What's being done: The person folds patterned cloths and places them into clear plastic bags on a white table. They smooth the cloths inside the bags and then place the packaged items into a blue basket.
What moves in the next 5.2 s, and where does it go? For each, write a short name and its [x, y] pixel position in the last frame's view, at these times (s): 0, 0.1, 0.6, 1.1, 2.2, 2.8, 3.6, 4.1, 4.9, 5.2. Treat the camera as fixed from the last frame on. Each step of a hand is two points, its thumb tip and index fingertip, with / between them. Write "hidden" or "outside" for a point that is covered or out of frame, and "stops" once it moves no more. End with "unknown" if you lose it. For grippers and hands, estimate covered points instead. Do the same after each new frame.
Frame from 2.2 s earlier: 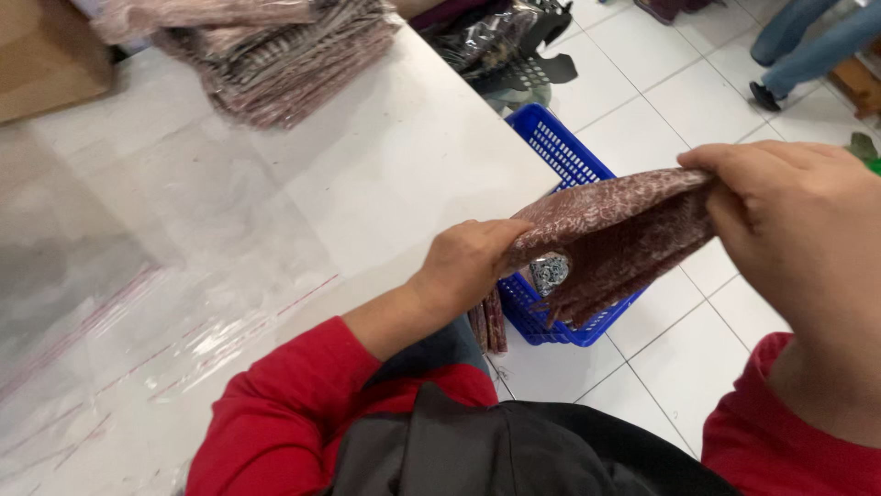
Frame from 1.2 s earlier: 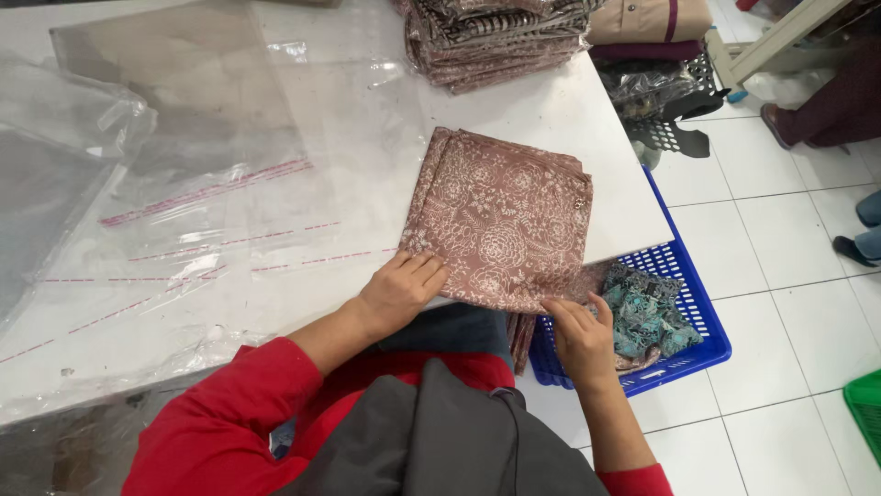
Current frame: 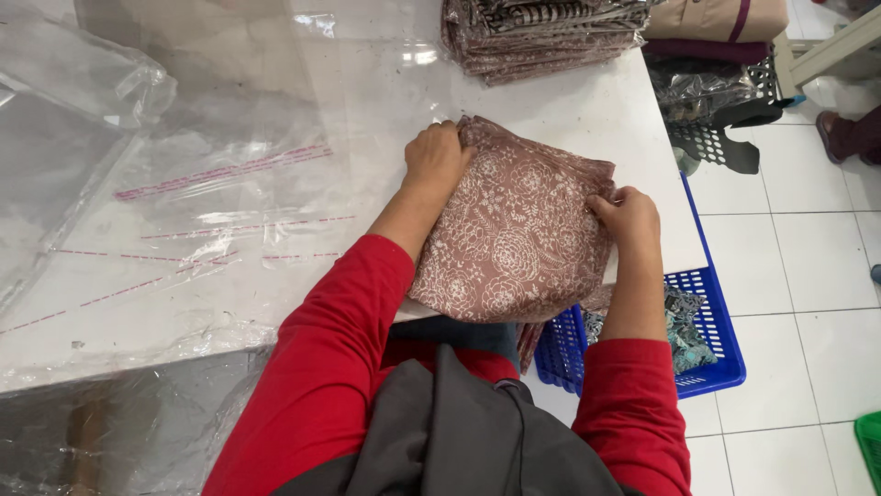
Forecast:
pink-brown floral cloth: [515, 225] [514, 223] [516, 227] [491, 219] [335, 299] [326, 302] [339, 296] [327, 296] [338, 227] [337, 218]
clear plastic bag: [390, 131] [390, 131] [390, 131] [390, 131] [331, 182] [343, 193] [360, 193] [329, 139] [328, 109] [355, 117]
left hand: [471, 145]/[455, 138] [471, 143]/[462, 133] [510, 170]/[514, 163] [503, 156]/[500, 144] [381, 273]/[383, 272] [384, 289]/[386, 288] [399, 297]/[400, 292] [334, 279]/[343, 256] [371, 161]/[365, 141] [383, 148]/[374, 127]
right hand: [590, 202]/[618, 201] [590, 200]/[608, 200] [588, 182]/[625, 150] [559, 144]/[576, 117] [405, 197]/[409, 197] [407, 212]/[420, 198] [422, 186]/[421, 167] [414, 176]/[402, 161] [358, 212]/[329, 184] [367, 222]/[344, 189]

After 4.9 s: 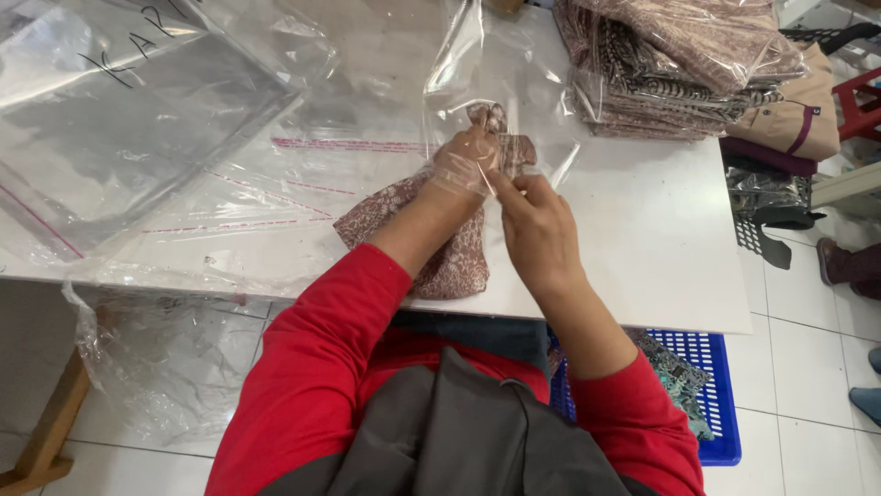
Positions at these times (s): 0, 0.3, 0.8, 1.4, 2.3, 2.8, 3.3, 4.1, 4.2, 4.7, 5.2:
pink-brown floral cloth: [440, 214] [436, 206] [433, 203] [439, 200] [442, 207] [444, 203] [448, 202] [453, 216] [451, 218] [456, 218] [463, 215]
clear plastic bag: [498, 110] [509, 124] [505, 134] [500, 135] [495, 142] [501, 141] [509, 147] [502, 158] [504, 158] [506, 160] [512, 166]
left hand: [493, 164]/[491, 146] [501, 157]/[497, 137] [498, 206]/[499, 179] [437, 302]/[472, 267] [472, 218]/[485, 197] [534, 214]/[547, 187] [534, 229]/[543, 191] [497, 298]/[509, 260] [496, 263]/[503, 237] [453, 331]/[495, 294] [480, 292]/[502, 275]
right hand: [504, 202]/[494, 171] [498, 214]/[496, 179] [505, 226]/[506, 199] [505, 267]/[523, 248] [519, 256]/[526, 253] [521, 257]/[527, 254] [523, 265]/[527, 263] [527, 267]/[534, 260] [527, 271]/[535, 262] [524, 275]/[537, 260] [540, 269]/[551, 255]

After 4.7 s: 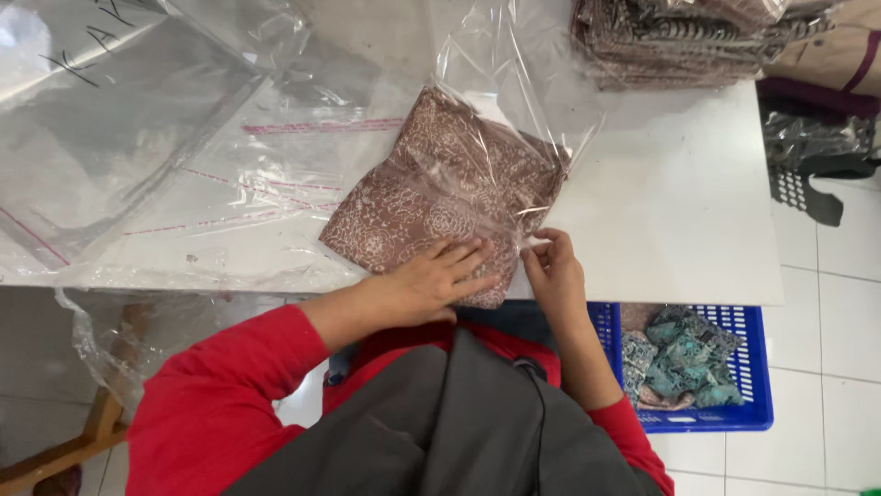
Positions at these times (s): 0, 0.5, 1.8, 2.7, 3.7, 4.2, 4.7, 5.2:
pink-brown floral cloth: [445, 196] [452, 191] [490, 210] [492, 202] [505, 209] [503, 200] stops
clear plastic bag: [496, 127] [500, 134] [528, 163] [530, 161] [555, 151] [576, 152] [591, 151] [591, 156]
left hand: [448, 315]/[491, 274] [475, 273]/[497, 254] [431, 216]/[436, 177] [520, 313]/[526, 301] [526, 247]/[535, 229] [553, 207]/[546, 200] [566, 210]/[579, 184] [576, 183]/[585, 170]
right hand: [523, 252]/[537, 235] [538, 246]/[550, 230] [539, 289]/[575, 255] [550, 284]/[602, 241] [563, 278]/[571, 266] stops

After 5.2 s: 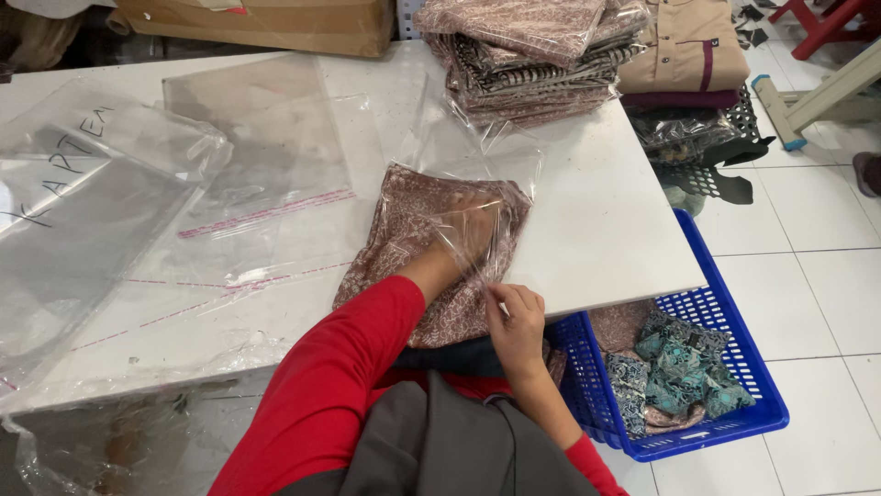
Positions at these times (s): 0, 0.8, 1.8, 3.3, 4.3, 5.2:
pink-brown floral cloth: [434, 248] [435, 243] [442, 274] [573, 458] [585, 249] [543, 128]
clear plastic bag: [464, 190] [458, 184] [460, 216] [581, 456] [594, 261] [543, 141]
left hand: [486, 214]/[493, 201] [520, 239]/[524, 207] [373, 276]/[372, 264] [549, 382]/[544, 377] [444, 244]/[456, 223] [438, 106]/[426, 83]
right hand: [488, 294]/[490, 285] [496, 300]/[500, 288] [523, 304]/[529, 296] outside [774, 471]/[780, 391] [651, 138]/[702, 118]

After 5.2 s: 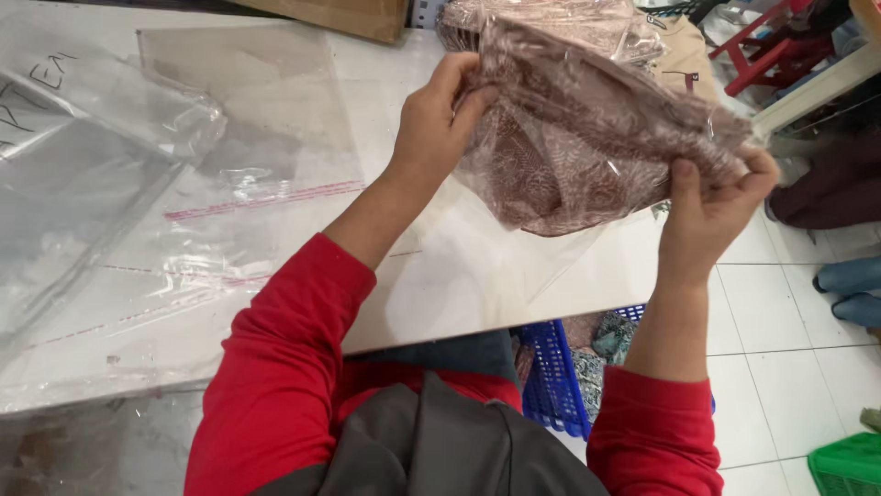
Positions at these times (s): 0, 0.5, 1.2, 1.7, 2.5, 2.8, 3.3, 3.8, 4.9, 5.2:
pink-brown floral cloth: [592, 131] [509, 202] [497, 214] [478, 233] [480, 216] [487, 210] [486, 218] [466, 228] [464, 242] [457, 237]
clear plastic bag: [589, 145] [507, 211] [492, 221] [474, 237] [476, 222] [486, 216] [486, 224] [466, 241] [463, 253] [457, 251]
left hand: [492, 89]/[484, 63] [464, 93]/[443, 43] [407, 246]/[400, 211] [375, 258]/[376, 238] [419, 335]/[432, 315] [438, 327]/[459, 304] [521, 250]/[538, 226] [530, 248]/[544, 227] [519, 250]/[544, 235] [516, 307]/[546, 258]
right hand: [687, 158]/[737, 147] [670, 145]/[737, 121] [542, 241]/[575, 210] [581, 196]/[604, 180] [442, 324]/[442, 295] [469, 293]/[470, 276] [469, 299]/[465, 277] [576, 197]/[579, 184] [545, 223]/[544, 224] [548, 217]/[546, 215]

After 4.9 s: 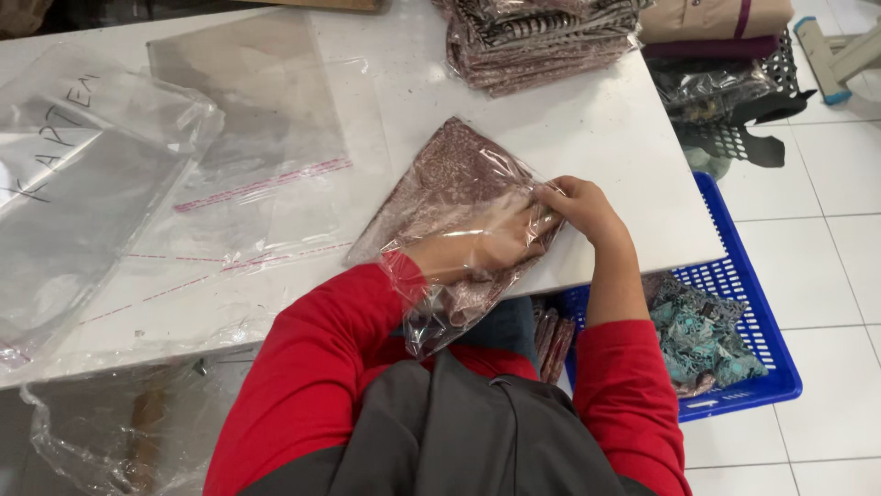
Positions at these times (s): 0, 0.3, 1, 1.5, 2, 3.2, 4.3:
pink-brown floral cloth: [461, 220] [451, 216] [489, 193] [452, 181] [464, 190] [452, 190] [433, 199]
clear plastic bag: [461, 231] [453, 230] [483, 195] [451, 189] [462, 198] [451, 197] [433, 206]
left hand: [517, 223]/[544, 205] [516, 281]/[543, 227] [421, 278]/[404, 235] [381, 238]/[387, 205] [378, 263]/[382, 236] [364, 258]/[365, 232] [392, 288]/[398, 260]
right hand: [541, 191]/[546, 194] [544, 185]/[545, 183] [426, 167]/[418, 167] [557, 242]/[557, 223] [511, 287]/[509, 274] [529, 254]/[565, 223] [422, 270]/[414, 251]

